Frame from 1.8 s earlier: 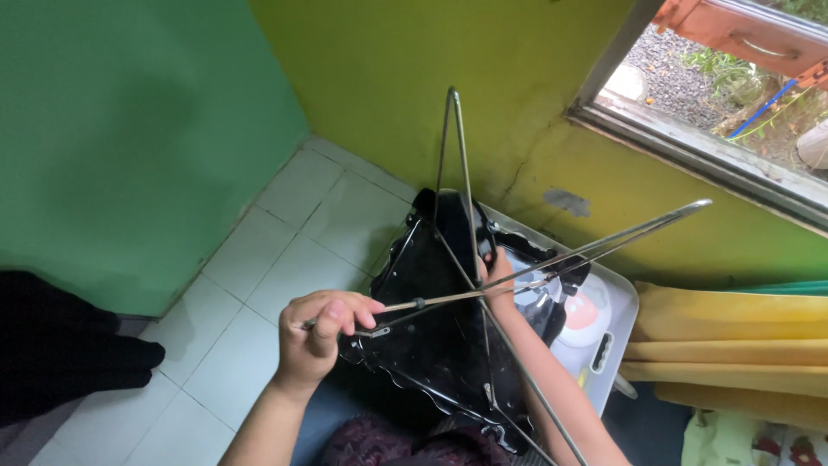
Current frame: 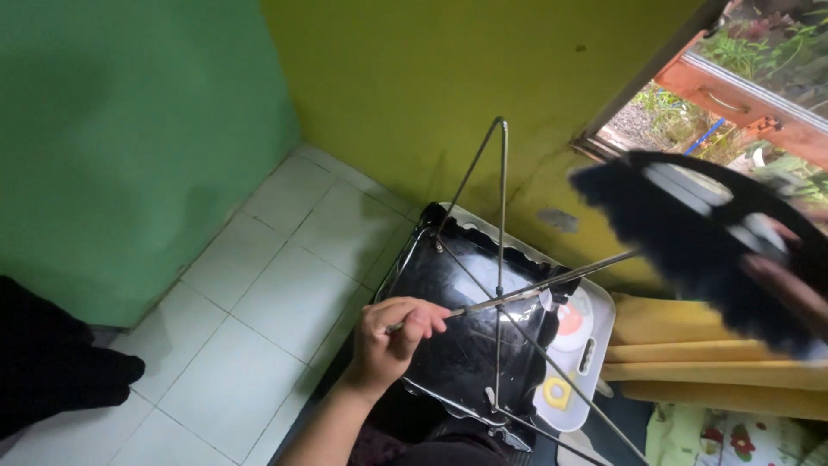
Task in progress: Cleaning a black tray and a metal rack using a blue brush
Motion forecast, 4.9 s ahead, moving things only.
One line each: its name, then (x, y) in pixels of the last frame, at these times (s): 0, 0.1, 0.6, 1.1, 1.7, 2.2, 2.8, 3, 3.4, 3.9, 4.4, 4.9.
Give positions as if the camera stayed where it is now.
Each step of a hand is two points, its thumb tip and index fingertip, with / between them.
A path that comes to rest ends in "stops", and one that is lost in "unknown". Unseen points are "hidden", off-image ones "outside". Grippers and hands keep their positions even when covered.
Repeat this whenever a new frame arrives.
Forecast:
blue-bristled brush with black handle: hidden (663, 212) (492, 227) (485, 228) (488, 231) (495, 240) (456, 236) (455, 239) (465, 235) (472, 231) (464, 235) (453, 231)

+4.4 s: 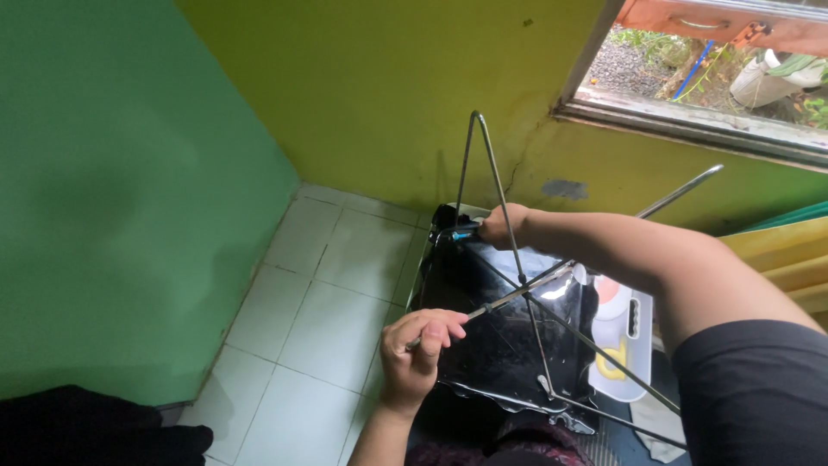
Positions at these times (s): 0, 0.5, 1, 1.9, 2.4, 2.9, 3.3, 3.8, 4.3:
right hand: (492, 235)/(496, 236) (470, 233)/(473, 231) (484, 233)/(490, 233) (479, 227)/(489, 227) (480, 241)/(483, 238) (479, 230)/(481, 228) (487, 244)/(467, 238) (468, 238)/(473, 237) (480, 231)/(481, 226)

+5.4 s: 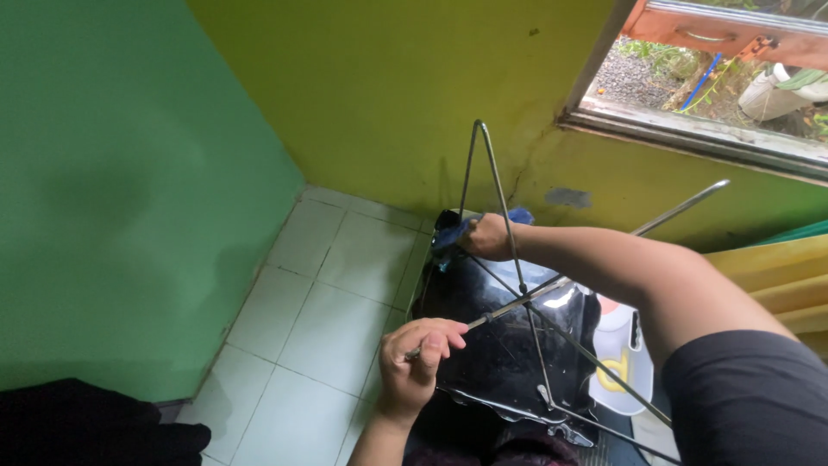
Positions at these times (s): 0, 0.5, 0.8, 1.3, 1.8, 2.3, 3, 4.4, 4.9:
blue-bristled brush with black handle: (459, 236) (463, 240) (478, 249) (586, 157) (726, 372) (577, 363) (522, 314) (486, 286) (523, 310)
left hand: (438, 332)/(454, 344) (437, 331)/(454, 341) (438, 333)/(454, 343) (443, 337)/(457, 345) (436, 345)/(439, 367) (437, 348)/(440, 371) (428, 345)/(443, 359) (426, 342)/(444, 353) (433, 346)/(451, 354)
right hand: (476, 245)/(476, 244) (483, 251)/(471, 250) (493, 246)/(477, 246) (597, 185)/(580, 157) (782, 395)/(781, 369) (603, 362)/(600, 354) (541, 306)/(531, 306) (500, 284)/(499, 283) (543, 304)/(537, 303)

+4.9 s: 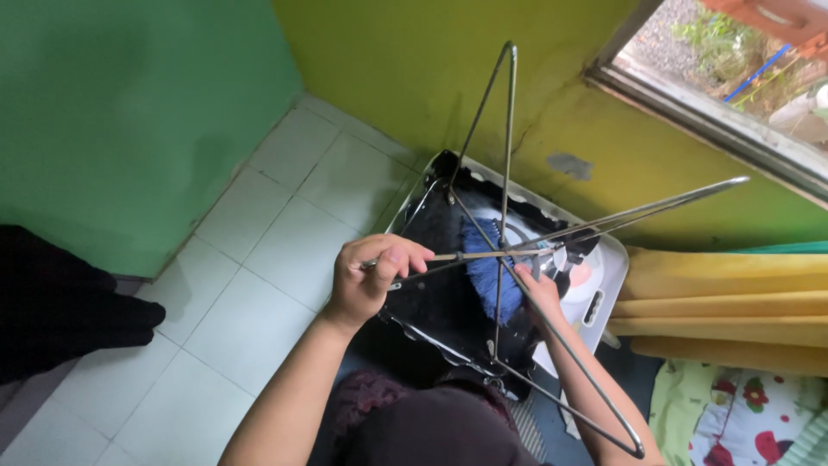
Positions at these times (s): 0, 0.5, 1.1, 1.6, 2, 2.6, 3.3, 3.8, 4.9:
blue-bristled brush with black handle: (498, 269) (470, 291) (439, 273) (447, 262) (441, 256) (453, 273) (451, 281) (460, 251) (555, 325)
right hand: (519, 266)/(512, 266) (497, 282)/(490, 271) (449, 266)/(438, 257) (455, 256)/(443, 241) (447, 256)/(436, 248) (463, 268)/(460, 251) (464, 275)/(463, 271) (475, 262)/(476, 251) (576, 347)/(581, 322)

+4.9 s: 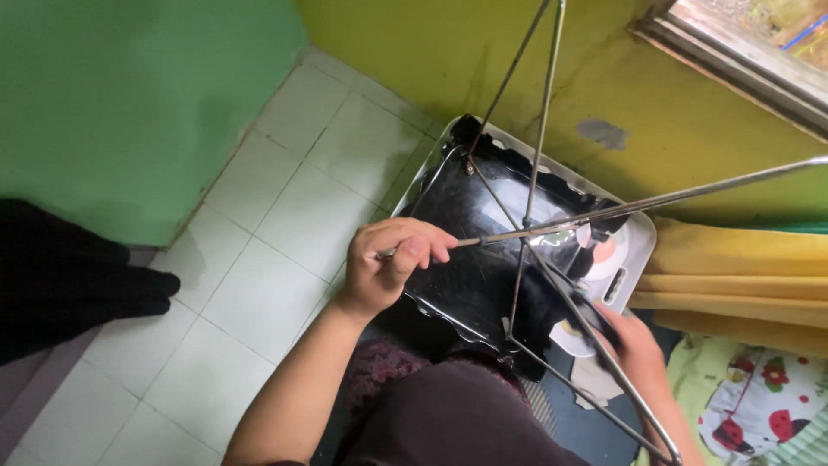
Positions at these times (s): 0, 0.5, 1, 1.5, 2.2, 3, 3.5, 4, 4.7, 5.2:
blue-bristled brush with black handle: (572, 311) (539, 315) (500, 320) (455, 325) (435, 299) (458, 296) (457, 292) (458, 284) (483, 288) (447, 290)
left hand: (421, 241)/(438, 254) (396, 264)/(420, 266) (412, 242)/(412, 229) (427, 255)/(426, 235) (423, 249)/(421, 234) (419, 248)/(419, 241) stops

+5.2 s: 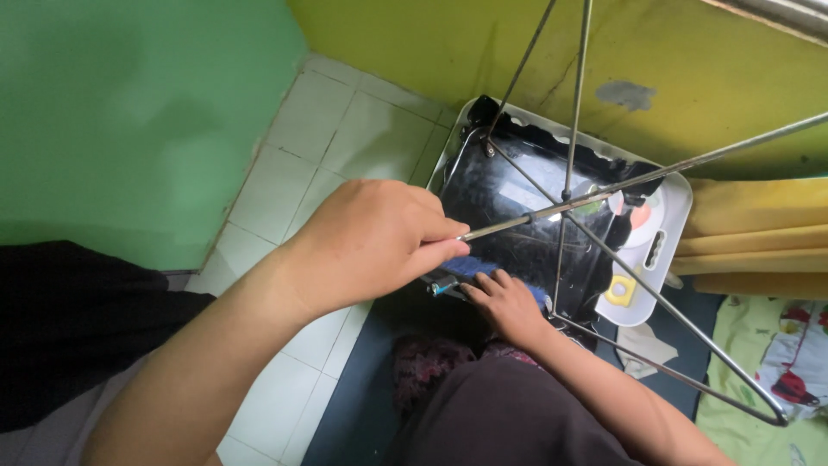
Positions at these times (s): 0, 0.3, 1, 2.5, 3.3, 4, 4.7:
blue-bristled brush with black handle: (479, 278) (468, 284) (469, 286) (500, 263) (497, 258) (493, 254) (506, 268)
right hand: (482, 305)/(464, 285) (469, 314)/(460, 291) (474, 308)/(467, 291) (502, 256)/(506, 238) (492, 253)/(496, 235) (490, 250)/(502, 222) (511, 283)/(527, 270)

